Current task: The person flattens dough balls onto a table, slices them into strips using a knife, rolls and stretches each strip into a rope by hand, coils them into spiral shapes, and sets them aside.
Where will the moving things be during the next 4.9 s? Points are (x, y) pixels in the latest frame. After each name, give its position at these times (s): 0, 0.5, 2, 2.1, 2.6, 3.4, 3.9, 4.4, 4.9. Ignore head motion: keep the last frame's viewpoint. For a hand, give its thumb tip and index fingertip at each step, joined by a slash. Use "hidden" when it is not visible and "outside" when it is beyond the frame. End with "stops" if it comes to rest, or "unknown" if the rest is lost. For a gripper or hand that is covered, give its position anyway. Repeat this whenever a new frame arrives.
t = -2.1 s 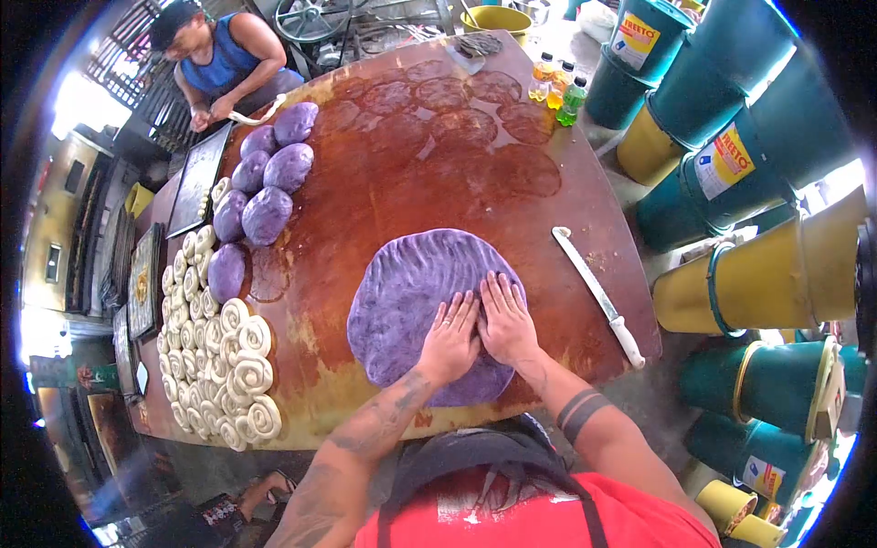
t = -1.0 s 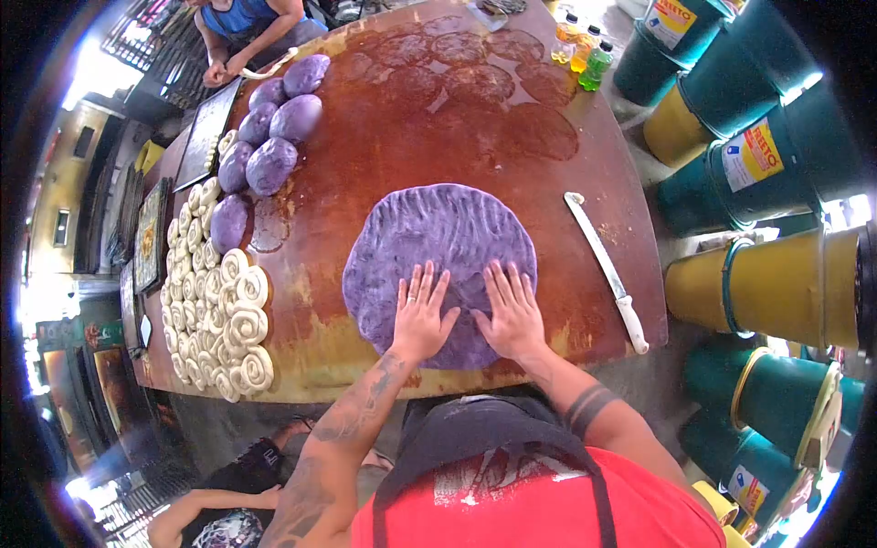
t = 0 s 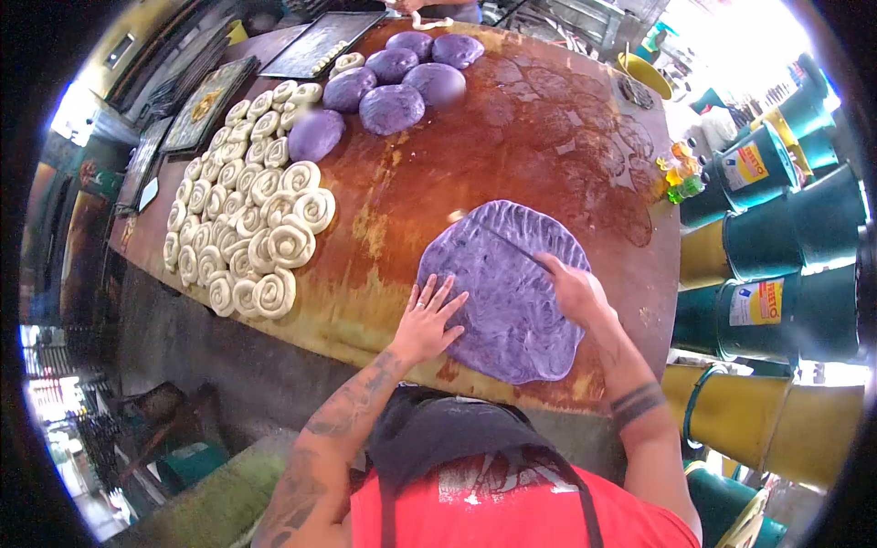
long knife with white handle: (534, 258) (530, 274) (570, 297) (627, 321) (500, 315) (640, 333) stops
purple dough strip: hidden hidden (524, 228) (524, 228) (524, 228) (538, 233) (524, 241) (519, 252) (511, 189)
left hand: (460, 329)/(464, 295) (421, 235)/(416, 207) (394, 272)/(382, 258) (395, 272)/(383, 257) (388, 268)/(376, 253) (477, 232)/(474, 214) (517, 231)/(518, 229) (479, 239)/(482, 228) (465, 233)/(463, 200)
right hand: (554, 278)/(543, 259) (550, 293)/(537, 269) (575, 305)/(539, 286) (635, 334)/(608, 307) (526, 329)/(493, 310) (632, 324)/(638, 312) (543, 242)/(541, 244) (557, 268)/(557, 259) (564, 264)/(575, 241)

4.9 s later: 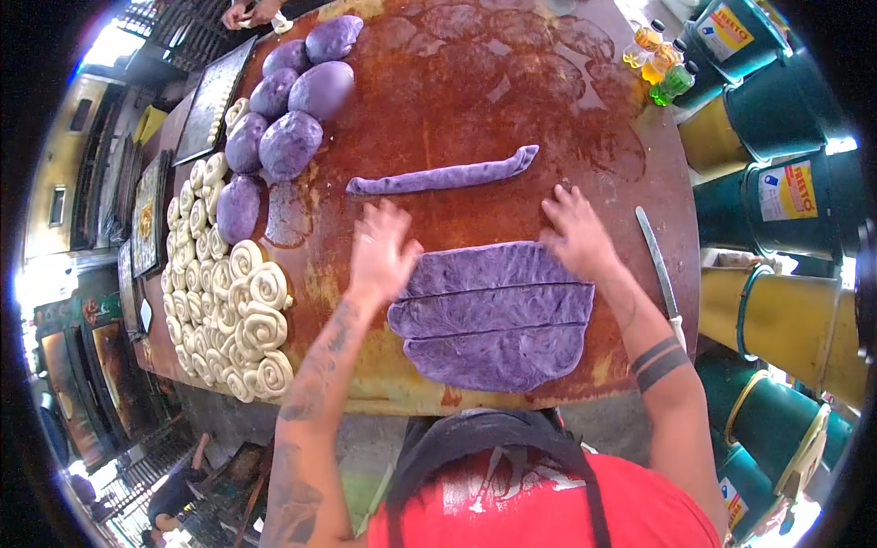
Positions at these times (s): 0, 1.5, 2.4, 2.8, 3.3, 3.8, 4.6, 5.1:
purple dough strip: (486, 267) (465, 205) (454, 200) stops
purple dough strip: (491, 310) (491, 310) (492, 316) (489, 314) (455, 233) stops
left hand: (416, 247)/(399, 211) (360, 229)/(336, 203) (473, 328)/(481, 297) (434, 312)/(430, 307) (385, 288)/(371, 259) (480, 374)/(494, 347) (425, 349)/(416, 340) (463, 402)/(468, 367)
right hand: (544, 237)/(550, 202) (563, 212)/(575, 180) (511, 331)/(509, 297) (548, 324)/(549, 316) (562, 280)/(576, 250) (508, 379)/(506, 350) (554, 354)/(555, 347) (476, 397)/(489, 360)

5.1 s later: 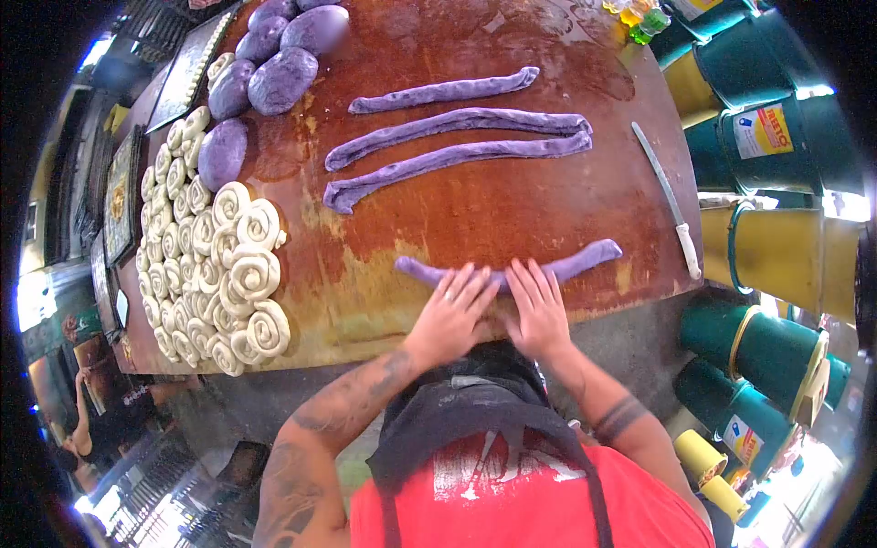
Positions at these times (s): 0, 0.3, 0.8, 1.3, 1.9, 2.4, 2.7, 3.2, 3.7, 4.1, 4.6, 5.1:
purple dough strip: (503, 279) (495, 223) (511, 277) (498, 268) (459, 221) (483, 238) (506, 245) (495, 223) (477, 250) (430, 246) (425, 236) (435, 253)
left hand: (490, 326)/(493, 283) (467, 180)/(439, 142) (441, 285)/(419, 244) (413, 303)/(395, 263) (378, 203)/(350, 167) (372, 216)/(330, 199) (399, 276)/(372, 246) (336, 205)/(298, 194) (345, 301)/(332, 291) (368, 272)/(356, 243) (331, 274)/(322, 260) (406, 262)/(397, 256)
right hand: (502, 319)/(513, 273) (534, 193)/(551, 168) (582, 273)/(597, 235) (601, 280)/(628, 252) (481, 194)/(500, 167) (543, 210)/(553, 182) (602, 273)/(618, 240) (617, 150)/(622, 127) (618, 215)/(603, 224) (402, 305)/(401, 321) (433, 289)/(445, 273) (447, 261)/(436, 230)

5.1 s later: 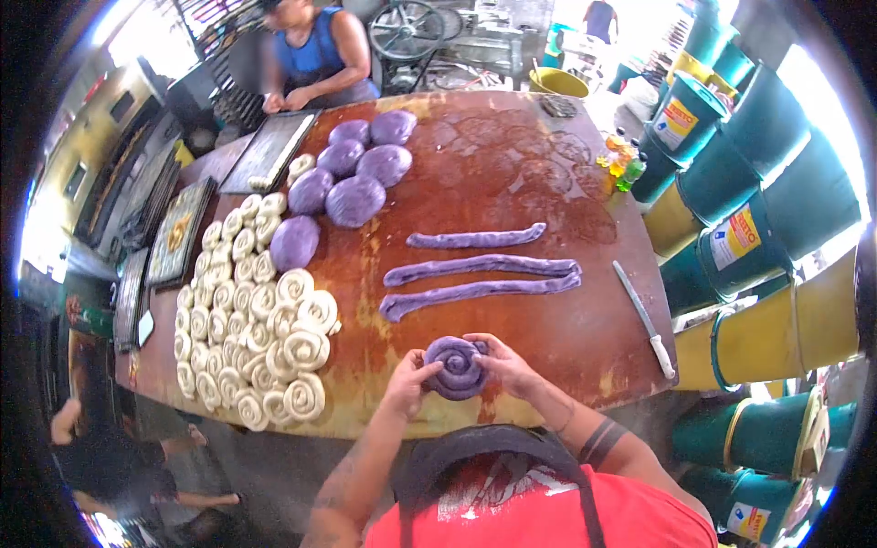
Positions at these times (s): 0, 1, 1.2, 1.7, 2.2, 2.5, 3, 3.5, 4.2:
purple dough strip: (481, 289) (482, 292) (479, 289) (501, 347) (504, 345) (508, 357) (495, 325) (482, 357) (416, 342)
purple dough strip: (454, 367) (573, 153) stops
left hand: (440, 361)/(431, 357) (408, 316)/(398, 300) (413, 304)/(406, 298) (455, 345)/(446, 310) (470, 327)/(451, 299) (454, 376)/(436, 344) (388, 292)/(360, 272) (382, 382)/(371, 371) (368, 346)/(361, 335)
right hand: (471, 362)/(464, 340) (546, 303)/(549, 286) (542, 287)/(549, 280) (560, 322)/(568, 310) (536, 329)/(542, 304) (576, 364)/(585, 332) (588, 271)/(592, 255) (591, 329)/(581, 336) (391, 359)/(395, 356)

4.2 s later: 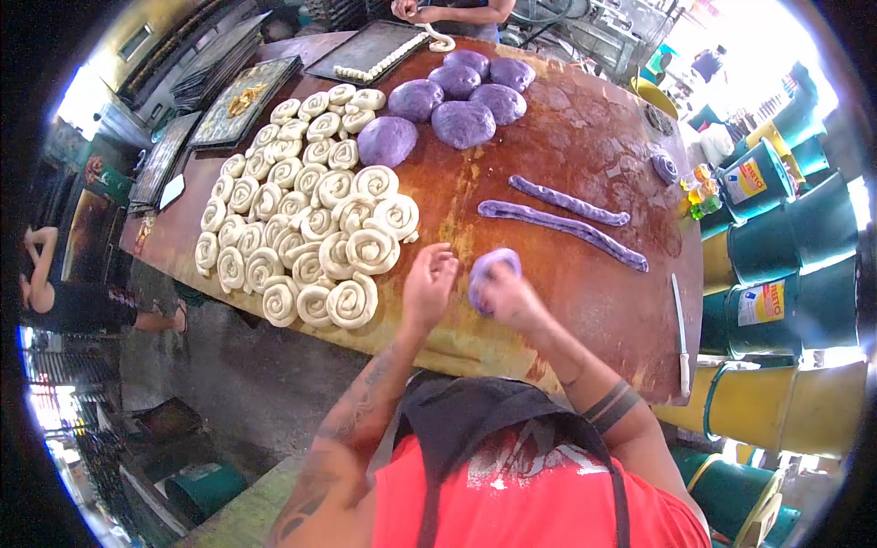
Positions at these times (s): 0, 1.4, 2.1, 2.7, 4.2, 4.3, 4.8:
purple dough strip: (566, 226) (559, 238) (567, 303) (564, 283) (523, 270) (524, 275) (487, 296)
purple dough strip: (495, 278) (671, 193) stops
left hand: (456, 265)/(449, 252) (490, 222)/(486, 199) (539, 290)/(535, 256) (539, 243)/(524, 215) (512, 248)/(512, 230) (488, 269)/(488, 253) (467, 285)/(456, 269)
right hand: (478, 286)/(478, 285) (629, 241)/(637, 233) (621, 299)/(623, 291) (630, 276)/(643, 259) (574, 278)/(556, 285) (589, 279)/(574, 288) (507, 332)/(518, 329)

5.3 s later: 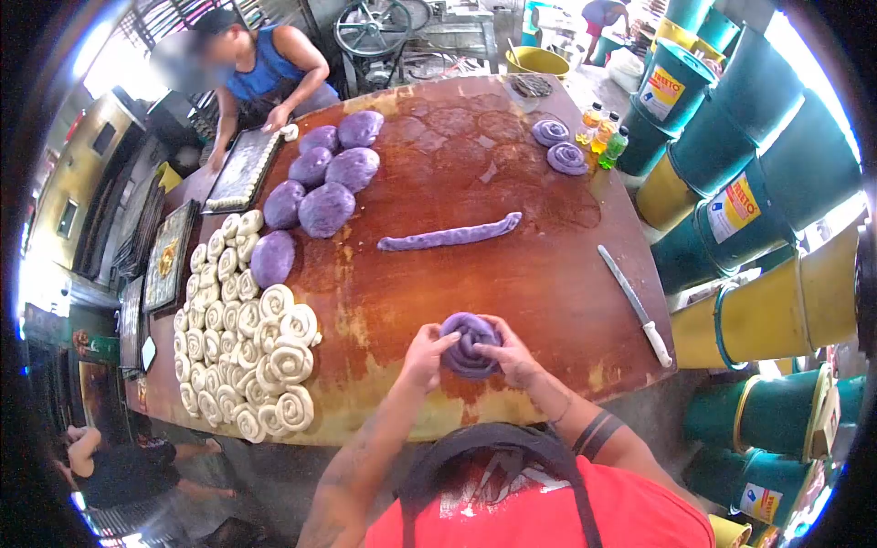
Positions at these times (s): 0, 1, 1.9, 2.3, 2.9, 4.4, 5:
purple dough strip: (451, 237) (459, 265) (474, 316) (491, 368) (495, 379) (392, 372) (466, 360)
purple dough strip: (469, 344) (586, 183) stops
left hand: (453, 332)/(447, 327) (408, 266)/(404, 263) (441, 290)/(419, 265) (455, 388)/(445, 356) (432, 414)/(415, 388) (345, 366)/(332, 349) (458, 354)/(449, 346)
right hand: (476, 346)/(477, 318) (511, 281)/(514, 278) (496, 292)/(506, 263) (536, 376)/(535, 345) (565, 373)/(574, 342) (406, 407)/(410, 394) (473, 359)/(467, 338)

